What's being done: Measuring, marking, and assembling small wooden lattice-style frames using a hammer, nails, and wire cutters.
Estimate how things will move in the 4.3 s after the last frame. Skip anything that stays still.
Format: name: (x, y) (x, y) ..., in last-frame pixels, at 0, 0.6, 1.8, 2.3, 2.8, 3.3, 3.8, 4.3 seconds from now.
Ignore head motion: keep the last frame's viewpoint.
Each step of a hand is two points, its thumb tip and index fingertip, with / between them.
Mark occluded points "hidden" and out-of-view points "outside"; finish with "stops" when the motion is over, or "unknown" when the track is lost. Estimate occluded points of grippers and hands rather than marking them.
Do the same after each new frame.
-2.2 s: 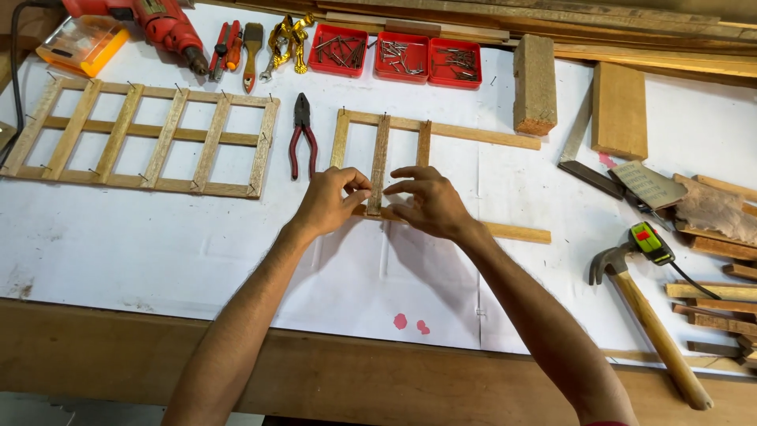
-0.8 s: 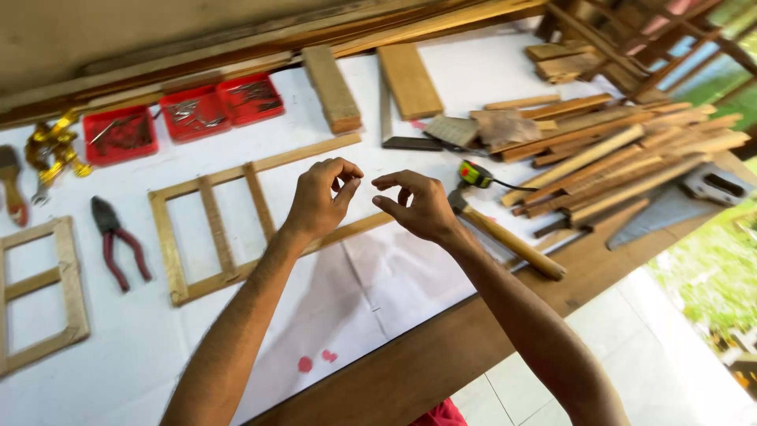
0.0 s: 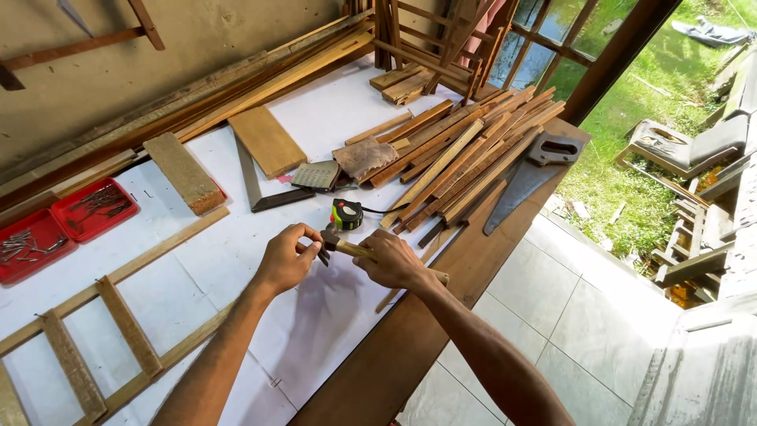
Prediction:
claw hammer with wooden handle: (370, 257) (230, 291) (125, 332) (116, 341) (126, 373) (123, 369) (141, 374) (236, 295)
left hand: (318, 243)/(316, 240) (108, 324)/(108, 322) (77, 410)/(75, 409) (85, 408)/(80, 410) (95, 413)/(89, 412) (96, 414)/(87, 413) (92, 423)/(84, 419) (165, 325)/(143, 291)
right hand: (356, 262)/(365, 253) (191, 285)/(195, 299) (68, 364)/(93, 354) (66, 366)/(101, 364) (94, 397)/(121, 390) (93, 394)/(124, 385) (113, 398)/(145, 388) (209, 309)/(228, 301)

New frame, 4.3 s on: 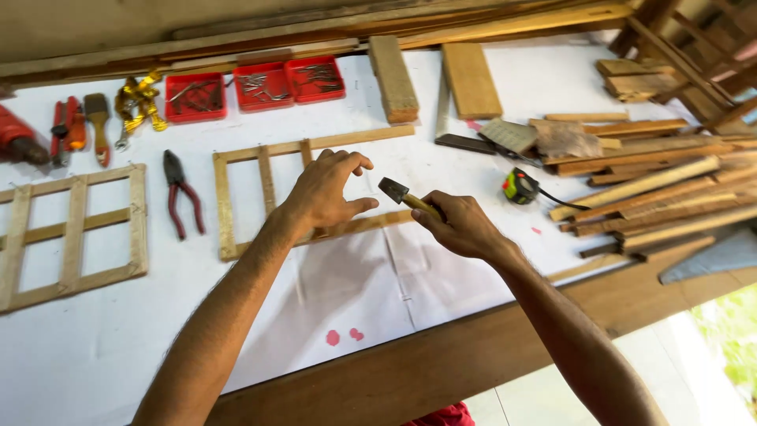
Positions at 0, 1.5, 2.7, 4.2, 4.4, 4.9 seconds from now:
claw hammer with wooden handle: (433, 213) (543, 259) stops
green and black tape measure: (520, 187) (488, 162) (380, 219) (485, 191) (524, 195) (531, 202)
left hand: (374, 207)/(368, 169) (418, 197)/(403, 179) (286, 236)/(282, 238) (477, 185)/(469, 177) (515, 188)/(513, 179) (524, 184)/(524, 176)
right hand: (415, 213)/(423, 214) (479, 160)/(497, 144) (356, 226)/(360, 224) (476, 201)/(484, 175) (513, 205)/(526, 185) (519, 200)/(532, 180)

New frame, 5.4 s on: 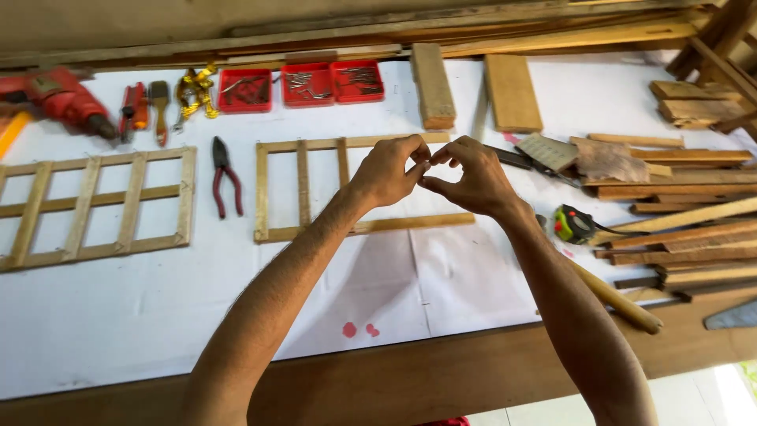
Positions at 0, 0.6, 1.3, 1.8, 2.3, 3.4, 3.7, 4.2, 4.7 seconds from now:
left hand: (426, 166)/(424, 159) (266, 194)/(251, 177) (264, 198)/(248, 181) (267, 193)/(246, 173) (304, 195)/(294, 180) (306, 193)/(295, 179) (302, 191)/(293, 176) (398, 176)/(390, 157) (542, 228)/(545, 202)
right hand: (423, 183)/(435, 162) (332, 198)/(353, 172) (337, 196)/(349, 177) (338, 199)/(350, 178) (337, 197)/(348, 179) (338, 196)/(348, 176) (334, 195)/(346, 174) (423, 187)/(435, 170) (564, 243)/(576, 213)

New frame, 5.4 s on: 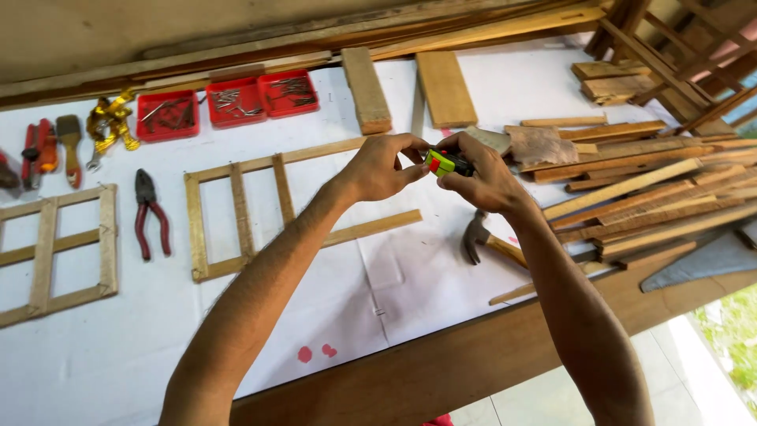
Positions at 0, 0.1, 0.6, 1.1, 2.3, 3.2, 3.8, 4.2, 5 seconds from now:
green and black tape measure: (447, 163) (413, 167) (288, 213) (330, 230) (331, 222) (310, 155) (311, 155) (311, 158) (367, 148)
left hand: (428, 171)/(428, 148) (389, 173)/(390, 155) (257, 232)/(256, 223) (248, 257)/(244, 256) (246, 244)/(244, 241) (233, 168)/(232, 168) (232, 168)/(233, 168) (234, 172)/(233, 171) (331, 150)/(330, 139)
right hand: (444, 183)/(445, 154) (413, 188)/(404, 158) (257, 232)/(265, 216) (305, 241)/(307, 237) (308, 230)/(307, 230) (286, 161)/(285, 155) (289, 162)/(287, 155) (288, 164)/(286, 157) (343, 160)/(346, 134)

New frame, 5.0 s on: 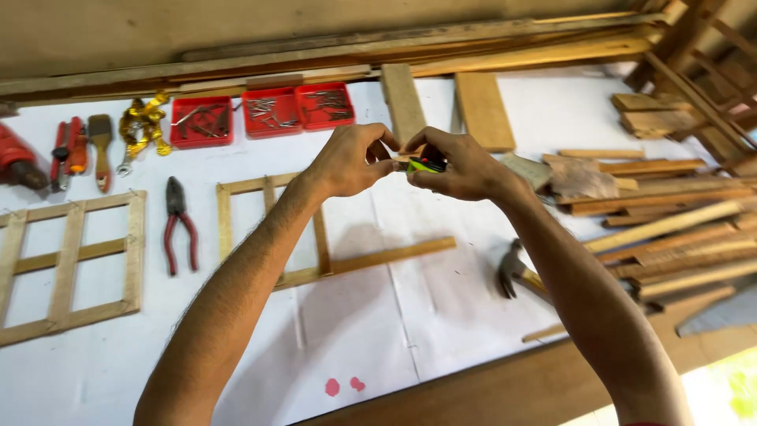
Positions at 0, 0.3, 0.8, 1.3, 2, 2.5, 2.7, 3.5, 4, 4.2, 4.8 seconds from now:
green and black tape measure: (426, 164) (528, 204) (549, 241) (551, 253) stops
left hand: (397, 166)/(395, 155) (521, 205)/(529, 194) (538, 228)/(540, 213) (416, 224)/(413, 205) (152, 229)/(145, 222) (214, 125)/(210, 122) (264, 116)/(262, 112) (310, 127)/(309, 125) (327, 132)/(325, 132) (323, 134)/(325, 126) (316, 131)/(322, 114)
right hand: (412, 178)/(412, 150) (523, 223)/(539, 204) (542, 240)/(556, 222) (430, 220)/(432, 195) (193, 219)/(195, 196) (271, 114)/(279, 109) (325, 103)/(330, 102) (343, 128)/(343, 128) (343, 112)/(340, 111) (349, 118)/(344, 117) (342, 122)/(340, 119)

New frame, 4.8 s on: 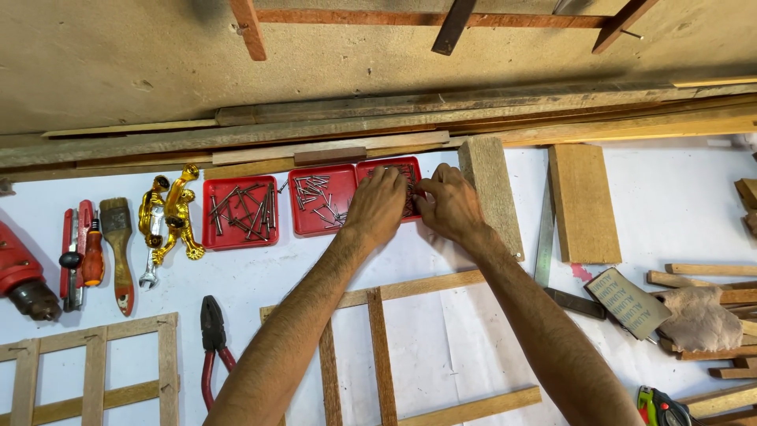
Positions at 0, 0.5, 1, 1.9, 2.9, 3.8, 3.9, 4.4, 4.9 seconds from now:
claw hammer with wooden handle: (634, 417) (634, 417) (634, 417) (634, 417) (601, 403) (488, 421) outside outside outside
small metal nail: hidden (409, 189) (444, 240) outside outside outside outside outside outside
left hand: (387, 205)/(397, 181) (403, 197)/(405, 182) (433, 258)/(443, 239) outside outside outside outside outside outside
right hand: (423, 195)/(419, 189) (432, 191)/(431, 186) (466, 241)/(465, 233) outside outside outside outside outside outside

